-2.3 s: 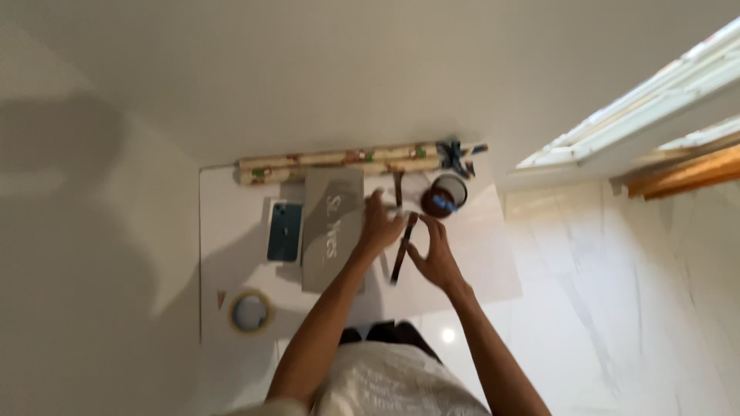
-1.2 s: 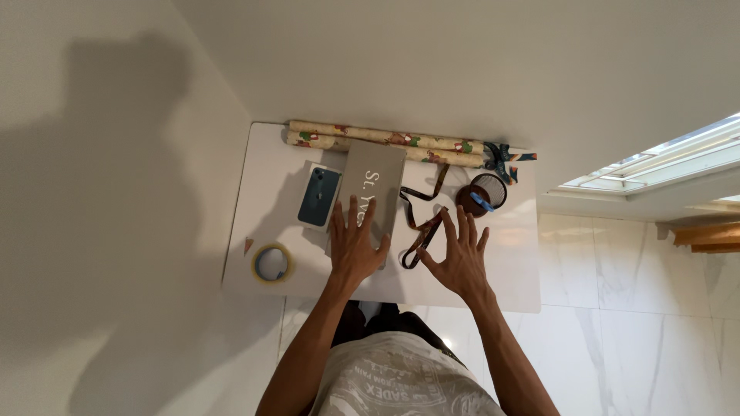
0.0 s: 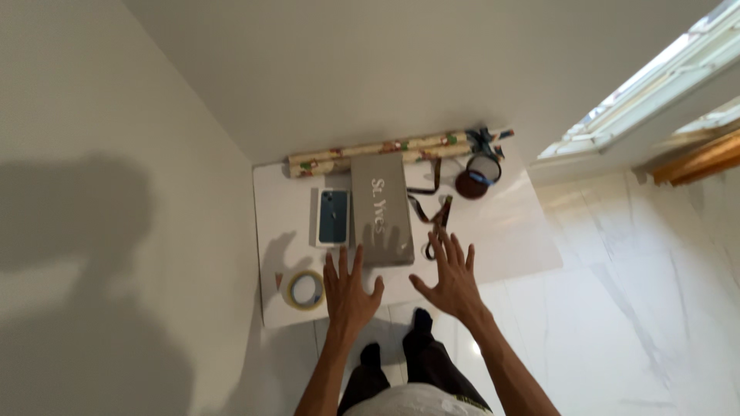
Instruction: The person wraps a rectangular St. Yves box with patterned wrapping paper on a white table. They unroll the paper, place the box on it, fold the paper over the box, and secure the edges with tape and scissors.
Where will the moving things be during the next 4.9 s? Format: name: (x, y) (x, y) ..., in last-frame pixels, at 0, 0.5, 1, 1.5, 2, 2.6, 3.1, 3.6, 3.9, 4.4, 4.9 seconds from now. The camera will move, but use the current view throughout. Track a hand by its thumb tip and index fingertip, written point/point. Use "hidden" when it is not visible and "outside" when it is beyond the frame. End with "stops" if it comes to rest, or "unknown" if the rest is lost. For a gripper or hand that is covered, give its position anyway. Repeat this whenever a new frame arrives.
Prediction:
grey St. Yves box: (380, 208) (380, 208) (380, 208) (380, 208) (387, 242) (371, 247) (321, 255) (241, 251) (227, 241) (240, 238) (224, 225)
left hand: (379, 279)/(358, 245) (394, 285)/(374, 250) (424, 274)/(404, 238) (405, 276)/(382, 244) (379, 284)/(365, 249) (387, 280)/(361, 260) (359, 278)/(329, 257) (283, 266)/(254, 255) (265, 263)/(234, 254) (261, 262)/(233, 251) (257, 245)/(234, 221)
right hand: (412, 279)/(433, 233) (436, 283)/(457, 237) (466, 274)/(489, 230) (446, 275)/(463, 231) (418, 283)/(422, 243) (410, 282)/(419, 242) (381, 279)/(385, 240) (309, 262)/(307, 226) (282, 263)/(284, 235) (274, 267)/(281, 238) (304, 256)/(304, 230)

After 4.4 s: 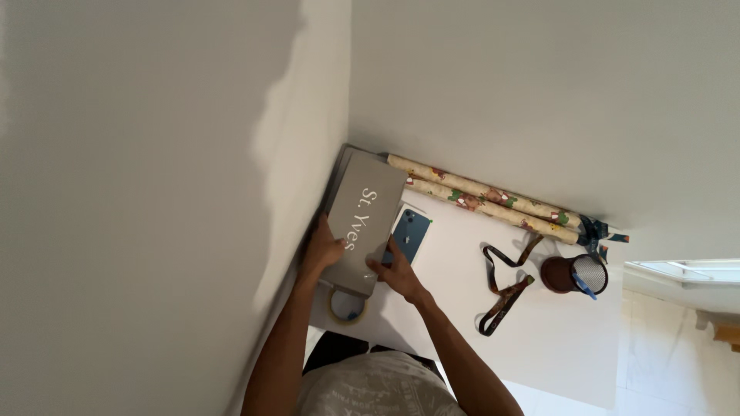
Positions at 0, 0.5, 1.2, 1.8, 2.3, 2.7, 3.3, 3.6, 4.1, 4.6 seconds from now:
grey St. Yves box: (362, 223) (354, 204) (294, 253) stops
patterned wrapping paper roll: (483, 207) (483, 207) (483, 207) (427, 220) (428, 224) (445, 220) (411, 259) (421, 282) (447, 352) (458, 368)
left hand: (344, 241)/(321, 213) (359, 229)/(350, 193) (387, 242)/(395, 209) (383, 226)/(396, 204) (387, 219)/(399, 201) (385, 209)/(401, 188) (418, 279)/(411, 257) (428, 311)/(425, 294) (448, 354)/(449, 337) (453, 368)/(450, 342)
right hand: (368, 260)/(381, 230) (385, 255)/(397, 229) (404, 255)/(418, 227) (439, 248)/(448, 222) (450, 239)/(447, 221) (464, 237)/(460, 215) (408, 303)/(423, 283) (412, 321)/(427, 297) (441, 378)/(459, 348) (458, 390)/(469, 360)

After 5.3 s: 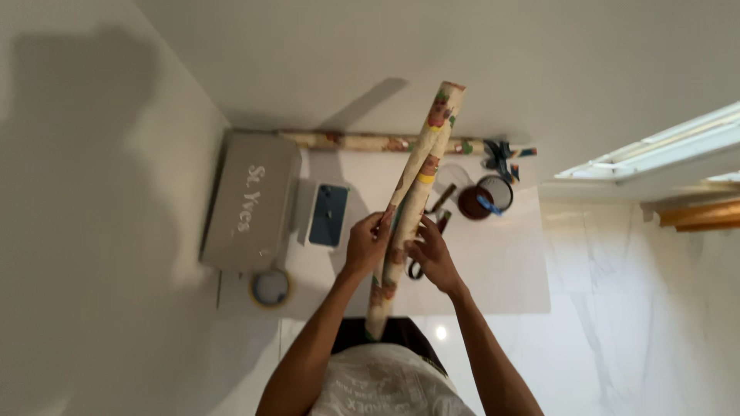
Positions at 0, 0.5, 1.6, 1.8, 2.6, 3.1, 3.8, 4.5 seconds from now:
patterned wrapping paper roll: (409, 208) (412, 208) (391, 203) (387, 206) (397, 214) (397, 218) (392, 223) (417, 239)
left hand: (390, 219)/(393, 218) (376, 206)/(379, 205) (280, 205)/(284, 201) (287, 205)/(287, 200) (320, 203)/(316, 199) (294, 200)/(296, 204) (296, 201)/(298, 209) (345, 222)/(349, 200)
right hand: (406, 244)/(413, 215) (420, 229)/(435, 206) (476, 225)/(500, 207) (472, 225)/(495, 206) (462, 222)/(489, 195) (481, 228)/(507, 205) (468, 241)/(489, 223) (467, 235)/(491, 207)

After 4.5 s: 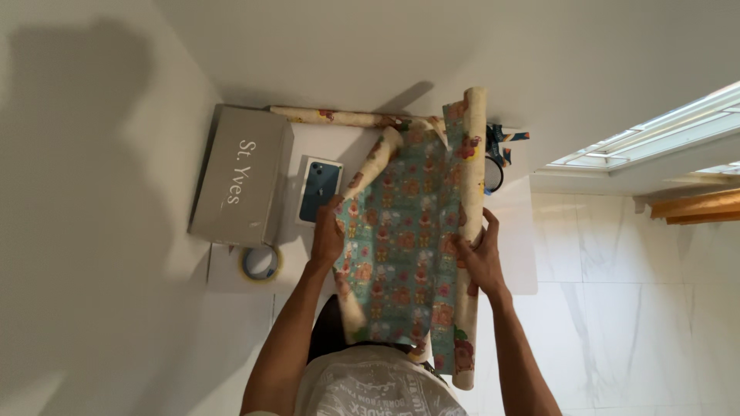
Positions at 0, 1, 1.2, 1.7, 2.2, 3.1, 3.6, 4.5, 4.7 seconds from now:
patterned wrapping paper roll: (407, 240) (414, 250) (412, 251) (424, 253) (429, 256) (404, 245) stops
left hand: (334, 220)/(339, 197) (404, 247)/(400, 229) (434, 252)/(431, 240) (406, 265)/(407, 240) (341, 241)/(340, 247) (340, 245)/(341, 243) (376, 259)/(366, 246) (379, 257)/(375, 238) (416, 273)/(398, 247)
right hand: (457, 238)/(483, 209) (444, 251)/(454, 227) (445, 252)/(459, 224) (454, 262)/(476, 220) (502, 259)/(518, 232) (436, 249)/(458, 227) (420, 261)/(439, 242) (408, 262)/(420, 243) (410, 251)/(412, 235)

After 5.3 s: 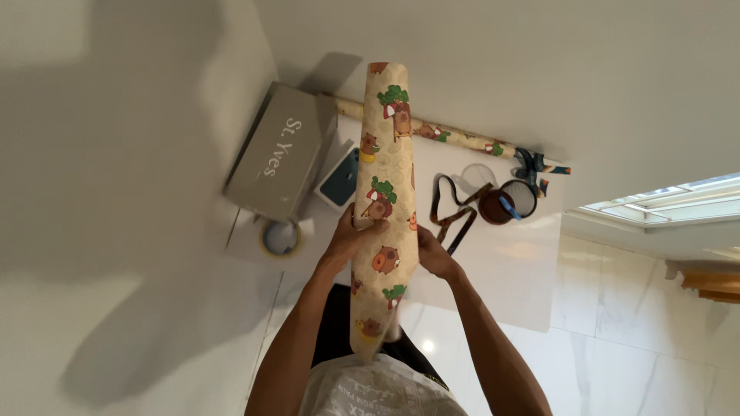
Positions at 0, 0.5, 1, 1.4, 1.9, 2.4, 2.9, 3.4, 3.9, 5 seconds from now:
patterned wrapping paper roll: (385, 214) (362, 193) (341, 190) (342, 194) (371, 175) (379, 179) (367, 187) (355, 199) (359, 203) (412, 236)
patterned wrapping paper roll: (425, 129) (425, 129) (430, 133) (404, 120) (391, 156) (407, 166) (405, 171) (402, 141) (383, 127) (424, 183)
left hand: (386, 224)/(373, 206) (375, 210)/(363, 196) (356, 212)/(351, 203) (357, 206)/(353, 198) (402, 184)/(368, 178) (408, 184)/(382, 172) (393, 192)/(376, 178) (375, 190)/(365, 186) (369, 190)/(366, 189) (423, 242)/(426, 229)
right hand: (401, 241)/(394, 227) (423, 187)/(425, 163) (438, 160)/(433, 146) (410, 159)/(414, 137) (411, 188)/(400, 169) (421, 194)/(417, 180) (427, 189)/(424, 185) (425, 160)/(421, 141) (405, 141)/(397, 126) (425, 291)/(428, 261)

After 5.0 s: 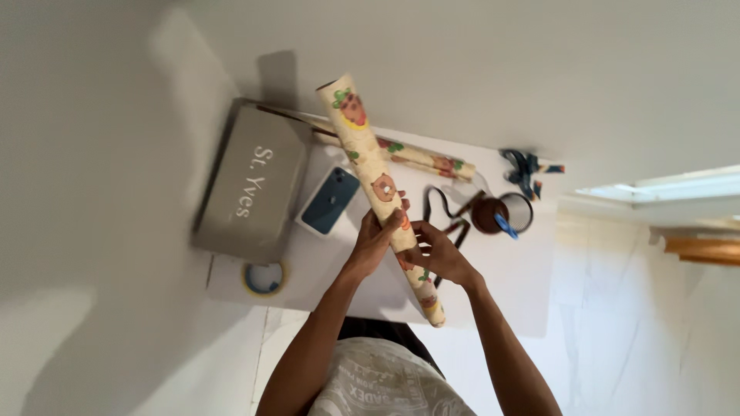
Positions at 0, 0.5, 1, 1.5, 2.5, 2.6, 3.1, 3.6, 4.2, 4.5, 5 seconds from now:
patterned wrapping paper roll: (387, 202) (399, 235) (428, 247) (412, 256) (419, 243) (417, 242) (397, 234) (378, 222) (399, 225) (397, 228) (390, 245)
left hand: (398, 209)/(401, 195) (407, 237)/(401, 223) (392, 265)/(367, 247) (403, 289)/(397, 270) (383, 287)/(376, 250) (381, 279)/(375, 245) (374, 249)/(362, 218) (340, 245)/(341, 219) (365, 277)/(348, 246) (360, 287)/(339, 260) (352, 313)/(328, 292)
right hand: (401, 257)/(404, 227) (429, 274)/(442, 265) (426, 288)/(422, 286) (425, 279)/(425, 258) (456, 259)/(469, 238) (451, 266)/(465, 240) (427, 277)/(441, 265) (428, 256)/(446, 232) (448, 232)/(462, 206) (454, 232)/(470, 200) (444, 221)/(452, 196)

